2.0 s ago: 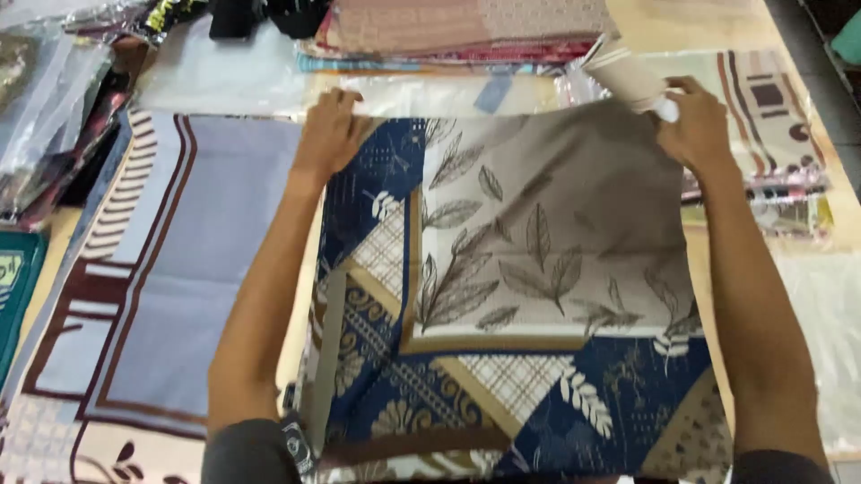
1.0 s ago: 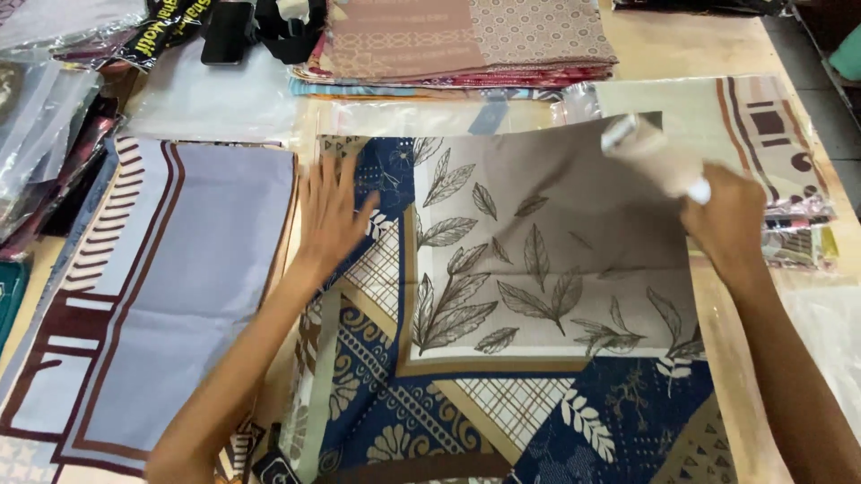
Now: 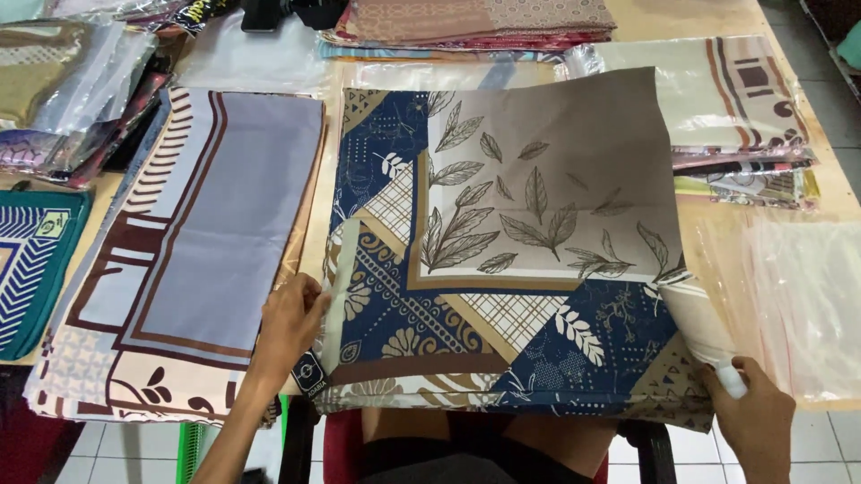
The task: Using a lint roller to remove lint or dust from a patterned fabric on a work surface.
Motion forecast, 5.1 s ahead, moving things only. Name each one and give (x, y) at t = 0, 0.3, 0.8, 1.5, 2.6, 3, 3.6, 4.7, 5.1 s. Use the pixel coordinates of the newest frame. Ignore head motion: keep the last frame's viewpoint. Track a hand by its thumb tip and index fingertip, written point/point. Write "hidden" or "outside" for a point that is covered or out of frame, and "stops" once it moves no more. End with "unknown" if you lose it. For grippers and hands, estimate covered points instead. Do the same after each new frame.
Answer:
white lint roller: (700, 323) (714, 303) (514, 293) (499, 349) (581, 320) (559, 256) (565, 219) (619, 252) (514, 314)
left hand: (328, 293)/(319, 304) (359, 259)/(348, 230) (425, 198)/(410, 159) (414, 229)/(402, 178) (407, 321)/(391, 261) (461, 265)/(445, 205) (467, 256)/(458, 192) (467, 269)/(460, 204) (474, 286)/(479, 220)
right hand: (703, 371)/(725, 366) (713, 344)/(724, 352) (549, 292)/(532, 271) (550, 336)/(516, 308) (620, 338)/(600, 299) (576, 289)/(575, 274) (557, 267)/(588, 252) (618, 308)/(605, 303) (527, 379)/(516, 367)

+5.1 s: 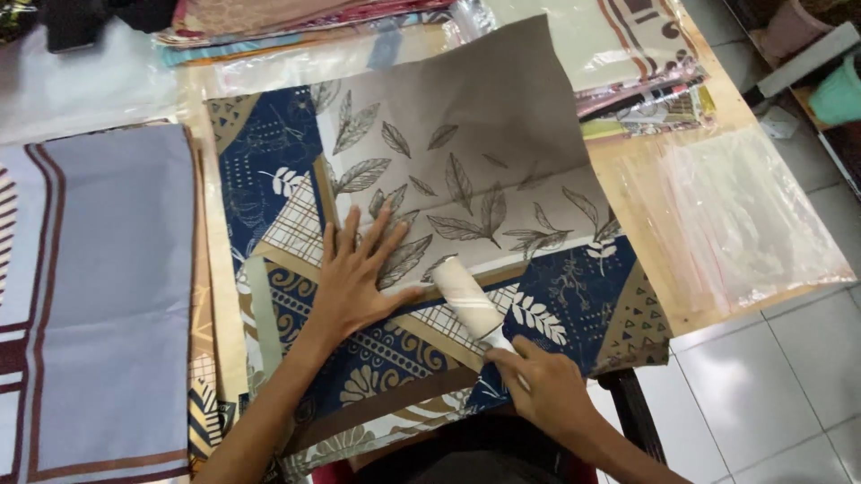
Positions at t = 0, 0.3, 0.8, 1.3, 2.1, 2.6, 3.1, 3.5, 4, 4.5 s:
white lint roller: (471, 304) (646, 255) (639, 308) (625, 327) (348, 260) (313, 261) (305, 303) (341, 482) (366, 276) (386, 279)
left hand: (422, 293)/(408, 222) (425, 297)/(409, 224) (425, 300)/(412, 225) (426, 303)/(412, 227) (277, 202)/(291, 190) (261, 194)/(289, 181) (267, 202)/(286, 185) (271, 209)/(286, 183) (329, 216)/(327, 182) (326, 215)/(327, 177)
right hand: (500, 367)/(487, 357) (642, 312)/(633, 297) (634, 373)/(625, 354) (639, 400)/(618, 376) (390, 277)/(392, 262) (363, 274)/(360, 258) (361, 312)/(344, 293) (393, 455)/(380, 434) (413, 287)/(410, 279) (438, 294)/(427, 276)

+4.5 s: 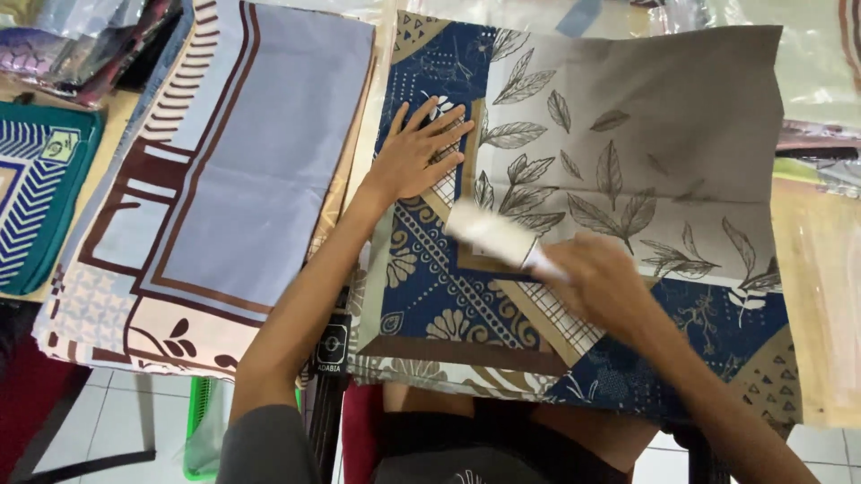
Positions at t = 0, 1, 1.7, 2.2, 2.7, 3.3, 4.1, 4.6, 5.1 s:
white lint roller: (495, 238) (684, 355) (824, 403) (606, 284) (567, 245) (727, 229) (564, 262) (705, 260) (791, 311)
left hand: (463, 155)/(474, 121) (488, 325)/(483, 253) (491, 338)/(486, 258) (507, 354)/(504, 277) (538, 233)/(541, 175) (532, 237)/(530, 164) (523, 233)/(527, 160) (524, 232)/(529, 159) (527, 235)/(536, 161)
right hand: (543, 271)/(537, 250) (679, 434)/(661, 429) (805, 469)/(771, 452) (621, 351)/(605, 333) (581, 313)/(564, 298) (695, 296)/(682, 289) (581, 333)/(572, 318) (689, 331)/(672, 318) (770, 374)/(754, 354)

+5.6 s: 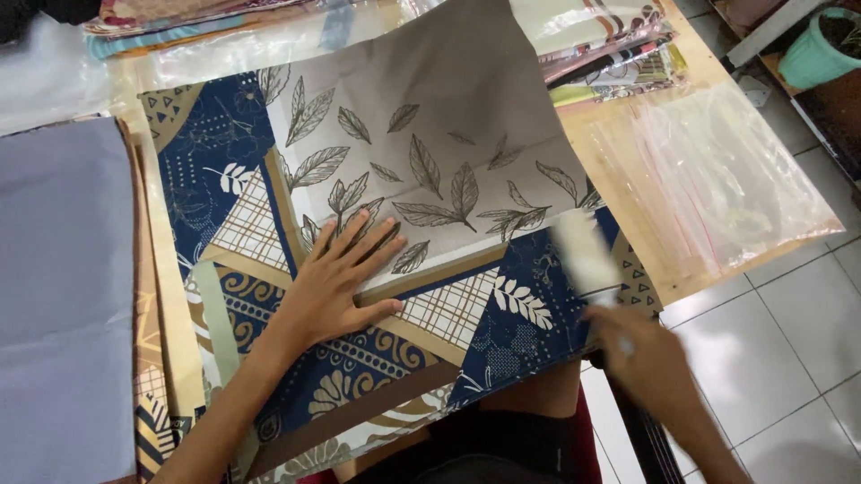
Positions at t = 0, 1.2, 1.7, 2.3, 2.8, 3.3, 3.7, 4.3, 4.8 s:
white lint roller: (587, 258) (290, 274) (283, 395) (278, 333) (290, 384) (292, 425) (302, 421) (310, 429) (305, 368)
left hand: (403, 309)/(407, 236) (247, 200)/(253, 174) (240, 202)/(256, 173) (230, 203)/(253, 177) (232, 204)/(253, 174) stops
right hand: (599, 328)/(585, 313) (350, 273)/(340, 256) (346, 370)/(340, 356) (342, 322)/(334, 321) (360, 358)/(356, 359) (350, 399)/(355, 394) (356, 411)/(363, 399) (371, 411)/(374, 400) (367, 353)/(360, 351)

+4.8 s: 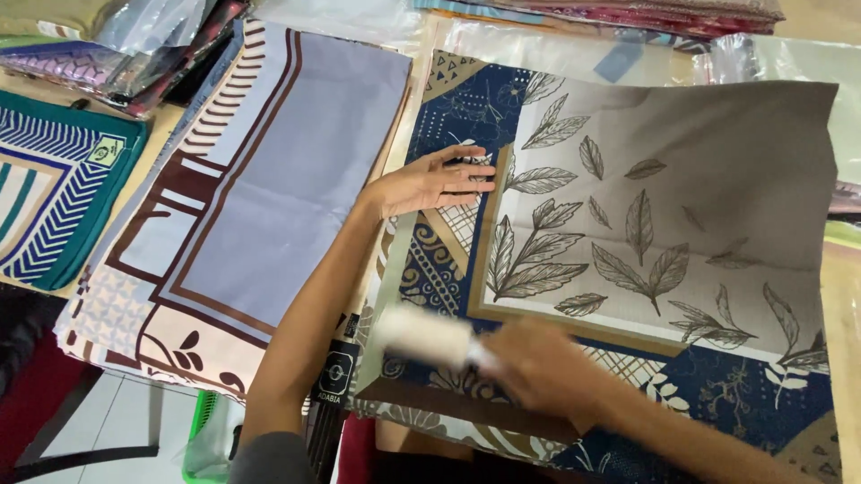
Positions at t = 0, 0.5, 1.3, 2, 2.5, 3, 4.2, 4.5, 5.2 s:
white lint roller: (433, 339) (469, 269) (420, 428) (426, 375) (421, 415) (434, 384) (467, 363) (494, 287) (549, 306)
left hand: (466, 179)/(486, 153) (470, 179)/(488, 155) (470, 178)/(490, 154) (462, 182)/(484, 156) (461, 181)/(485, 156) (462, 179)/(484, 156) (478, 189)/(492, 163) (476, 189)/(492, 162) (533, 248)/(549, 194)
right hand: (491, 360)/(485, 355) (515, 313)/(516, 298) (479, 433)/(476, 422) (484, 387)/(485, 377) (484, 428)/(469, 411) (488, 411)/(479, 385) (526, 396)/(512, 374) (550, 330)/(543, 300) (606, 352)/(602, 323)

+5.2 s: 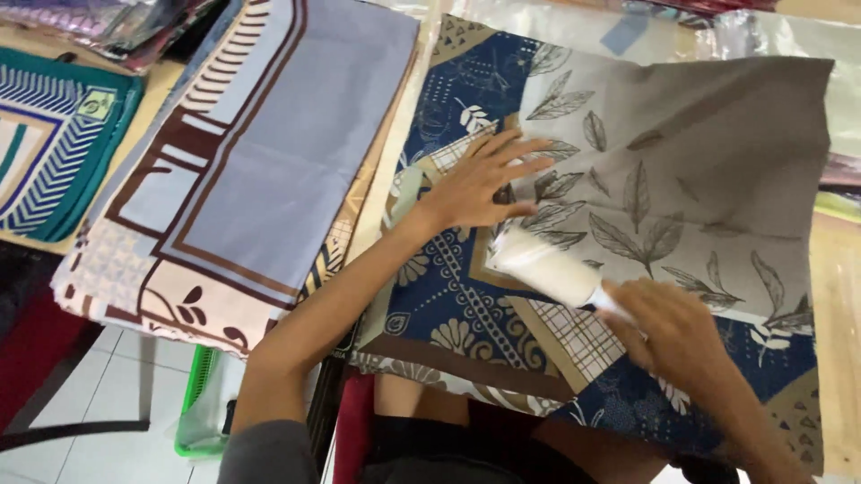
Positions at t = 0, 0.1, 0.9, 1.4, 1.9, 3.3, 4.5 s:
white lint roller: (552, 270) (588, 252) (533, 301) (568, 280) (582, 390) (601, 253) (490, 236)
left hand: (539, 211)/(557, 159) (533, 214)/(552, 160) (573, 186)/(590, 153) (569, 185)/(590, 148) (577, 220)/(592, 166) (546, 230)/(560, 178) (489, 118)/(499, 97)
right hand: (605, 314)/(602, 287) (629, 299)/(634, 274) (586, 329)/(584, 314) (616, 320)/(612, 295) (632, 476)/(621, 459) (601, 331)/(589, 316) (540, 281)/(536, 255)

